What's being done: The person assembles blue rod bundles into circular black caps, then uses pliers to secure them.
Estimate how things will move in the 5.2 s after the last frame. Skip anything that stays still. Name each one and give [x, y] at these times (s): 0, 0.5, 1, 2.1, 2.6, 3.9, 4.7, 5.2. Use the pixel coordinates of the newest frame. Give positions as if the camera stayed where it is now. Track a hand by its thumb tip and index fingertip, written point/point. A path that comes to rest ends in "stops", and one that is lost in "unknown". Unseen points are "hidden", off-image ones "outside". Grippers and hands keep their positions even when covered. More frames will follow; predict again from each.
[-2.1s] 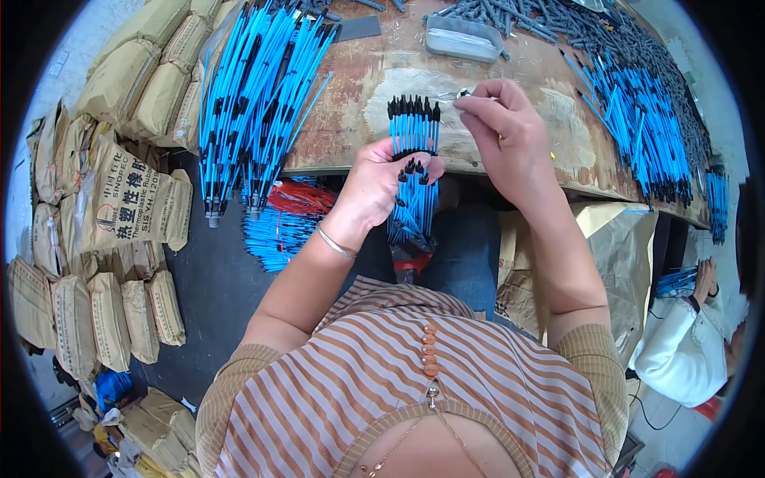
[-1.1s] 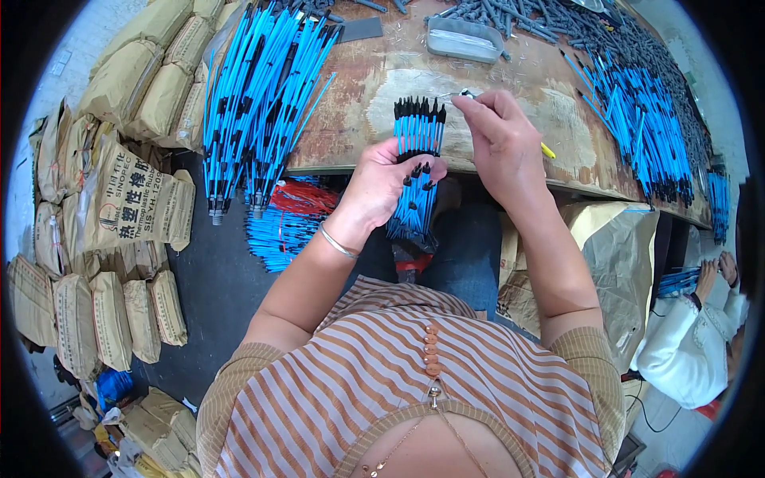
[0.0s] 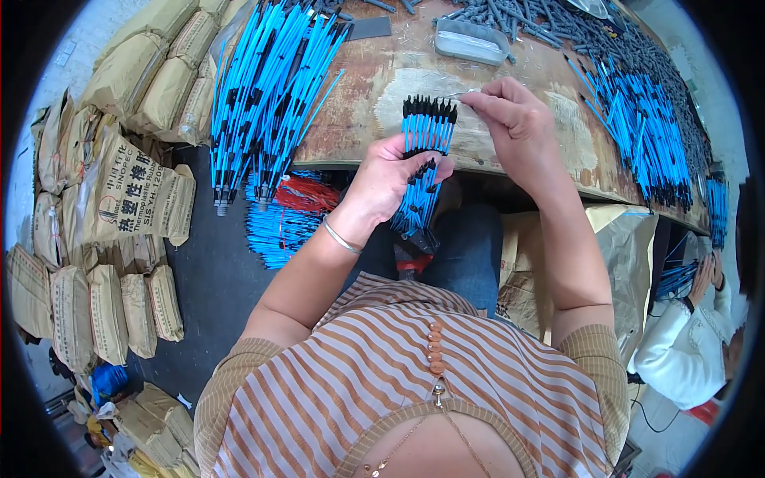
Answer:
bundle of blue rods with black tips: [424, 160] [422, 164] [421, 165] [422, 164] [423, 166] [424, 169] [421, 160] [417, 147]
thin metal wire: [454, 97] [452, 98] [445, 101] [439, 101] [433, 102] [434, 108] [432, 130] [431, 141]
right hand: [481, 109]/[467, 96] [489, 117]/[467, 100] [470, 121]/[455, 101] [464, 113]/[453, 99] [462, 111]/[445, 97] [459, 114]/[445, 103] [452, 102]/[440, 61] [465, 31]/[471, 31]

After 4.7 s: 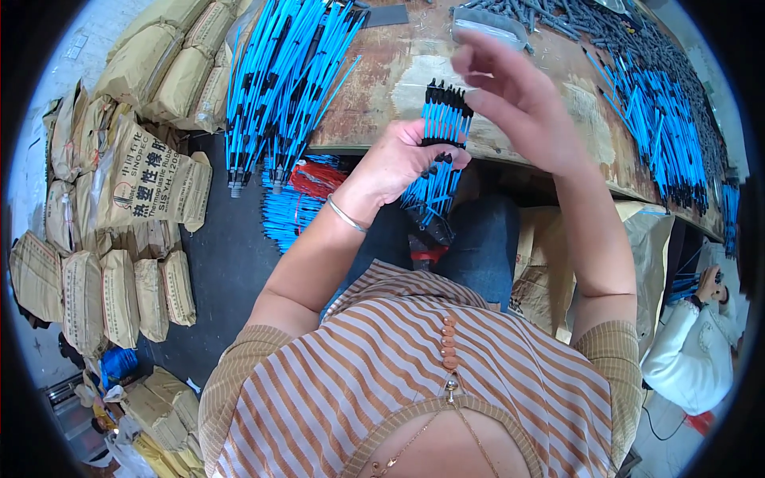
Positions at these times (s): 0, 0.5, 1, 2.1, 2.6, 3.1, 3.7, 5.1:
bundle of blue rods with black tips: [442, 149] [438, 136] [655, 209] [440, 178] [471, 142] [488, 144] [462, 165] [466, 163]
thin metal wire: [454, 119] [452, 130] hidden [459, 169] [461, 129] [477, 129] [445, 163] [453, 159]
left hand: [455, 151]/[465, 140] [451, 151]/[464, 139] [652, 231]/[650, 233] [454, 210]/[467, 195] [484, 178]/[499, 169] [497, 174]/[518, 163] [476, 181]/[488, 166] [479, 183]/[492, 169]
right hand: [476, 89]/[464, 46] [485, 21]/[491, 21] [686, 165]/[682, 166] [683, 411]/[632, 454] unknown

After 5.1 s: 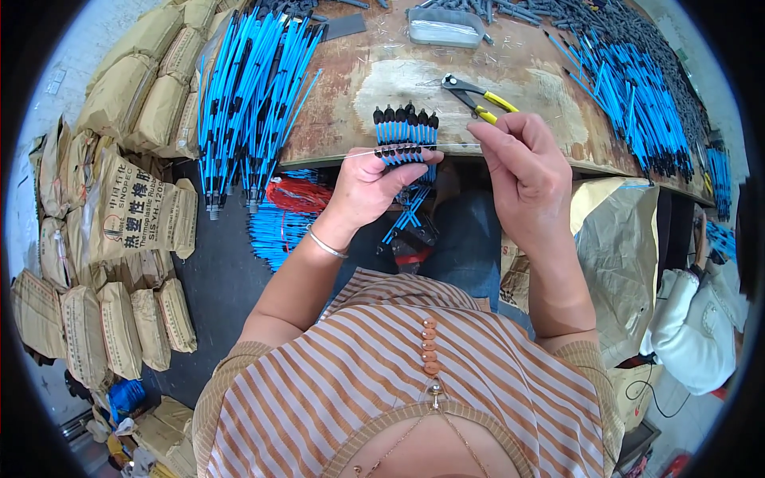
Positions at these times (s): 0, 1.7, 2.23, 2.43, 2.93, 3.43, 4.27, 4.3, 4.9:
thin metal wire: [454, 143] [445, 134] [443, 139] [445, 141] [439, 144] [432, 137] [427, 137] [424, 138] [413, 141]
right hand: [489, 142]/[478, 126] [485, 138]/[472, 120] [494, 134]/[479, 114] [490, 130]/[474, 110] [473, 133]/[464, 122] [479, 126]/[465, 108] [455, 116]/[438, 102] [453, 115]/[437, 100] [447, 129]/[427, 97]

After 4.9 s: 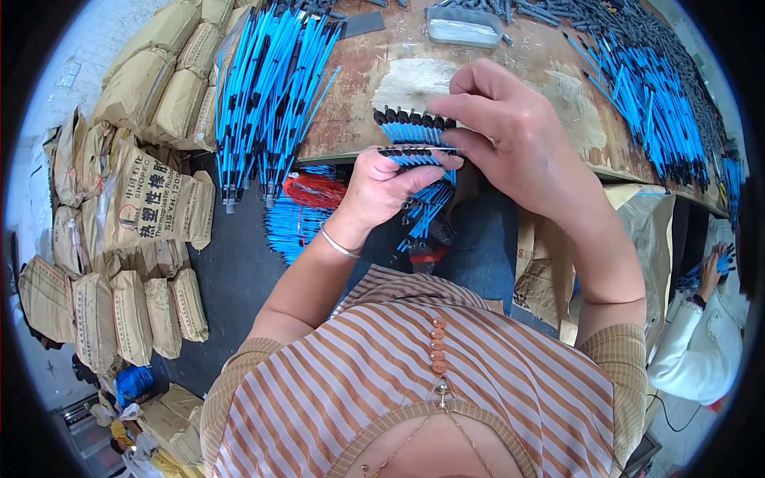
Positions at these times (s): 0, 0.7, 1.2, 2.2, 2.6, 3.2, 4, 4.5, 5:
bundle of blue rods with black tips: [420, 154] [411, 158] [425, 166] [421, 207] [413, 187] [421, 196] [416, 173] stops
thin metal wire: [412, 151] [403, 159] [419, 166] [416, 268] [401, 252] [406, 256] [402, 231] stops
thin metal wire: [424, 146] [406, 155] [400, 159] [444, 229] [430, 215] [431, 219] [429, 193] stops
left hand: [439, 175]/[449, 159] [433, 181]/[443, 168] [443, 188]/[451, 174] [429, 227]/[442, 207] [400, 216]/[415, 194] [415, 218]/[423, 207] [412, 200]/[418, 185] stops
right hand: [459, 135]/[439, 104] [437, 137]/[415, 112] [486, 135]/[486, 118] [490, 34]/[490, 29] [453, 25]/[449, 24] [470, 17]/[468, 19] [460, 14]/[463, 16] [493, 120]/[486, 112] [491, 128]/[483, 119]

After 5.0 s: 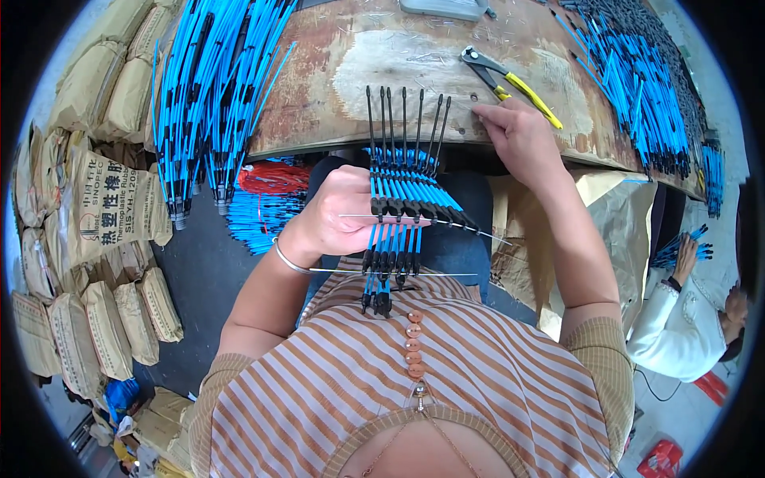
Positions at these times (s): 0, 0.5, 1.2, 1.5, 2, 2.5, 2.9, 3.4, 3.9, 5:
bundle of blue rods with black tips: [405, 197] [392, 197] [378, 188] [367, 181] [374, 187] [382, 193] [384, 187] [383, 181] [384, 178] [385, 174]
thin metal wire: [393, 272] [378, 270] [367, 256] [347, 243] [368, 248] [367, 255] [373, 245] [371, 237] [374, 235] [376, 225]
thin metal wire: [427, 221] [407, 221] [395, 210] [378, 197] [393, 201] [394, 207] [401, 198] [401, 189] [404, 185] [404, 178]
thin metal wire: [460, 105] [442, 96] [415, 83] [403, 78] [398, 79] [407, 88] [424, 89] [421, 84] [419, 82] [418, 79]
left hand: [406, 231]/[416, 216] [394, 228]/[403, 214] [381, 218]/[391, 206] [374, 219]/[381, 202] [379, 221]/[395, 208] [382, 230]/[399, 214] [380, 224]/[396, 205] [385, 218]/[399, 199] [386, 211]/[397, 193] [386, 203]/[399, 187]
right hand: [489, 121]/[480, 108] [468, 101]/[458, 94] [437, 87]/[428, 80] [424, 81]/[416, 75] [428, 87]/[400, 67] [440, 104]/[412, 90] [460, 108]/[442, 96] [456, 97]/[439, 91] [453, 95]/[436, 89] [460, 98]/[438, 89]

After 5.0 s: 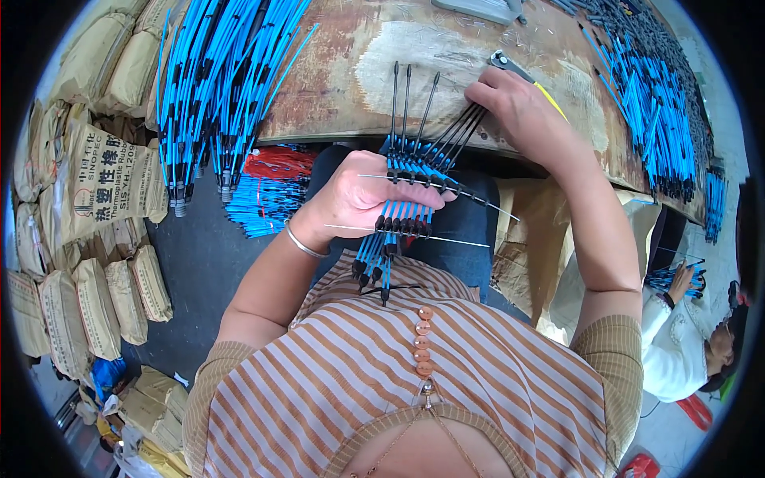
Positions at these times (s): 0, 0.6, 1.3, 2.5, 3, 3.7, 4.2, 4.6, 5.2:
bundle of blue rods with black tips: [417, 179] [414, 179] [408, 178] [410, 176] [409, 177] [409, 176] [411, 184] [410, 174] [419, 289]
thin metal wire: [406, 234] [403, 234] [390, 233] [392, 229] [389, 232] [384, 229] [388, 238] [386, 226] [391, 369]
thin metal wire: [441, 188] [440, 186] [427, 183] [427, 180] [425, 182] [419, 178] [424, 191] [422, 176] [428, 355]
thin metal wire: [459, 81] [454, 81] [436, 72] [432, 70] [426, 69] [427, 71] [427, 74] [429, 69] hidden
left hand: [419, 212]/[434, 196] [419, 215]/[435, 198] [410, 211]/[430, 190] [415, 207]/[431, 192] [414, 216]/[431, 198] [408, 217]/[429, 199] [412, 212]/[432, 197] [412, 206]/[431, 187] [408, 317]/[430, 307]
right hand: [500, 108]/[479, 96] [491, 105]/[471, 90] [467, 99]/[446, 87] [467, 97]/[450, 85] [463, 96]/[446, 85] [456, 95]/[428, 82] [463, 101]/[441, 89] [460, 94]/[433, 80] [456, 166]/[420, 153]

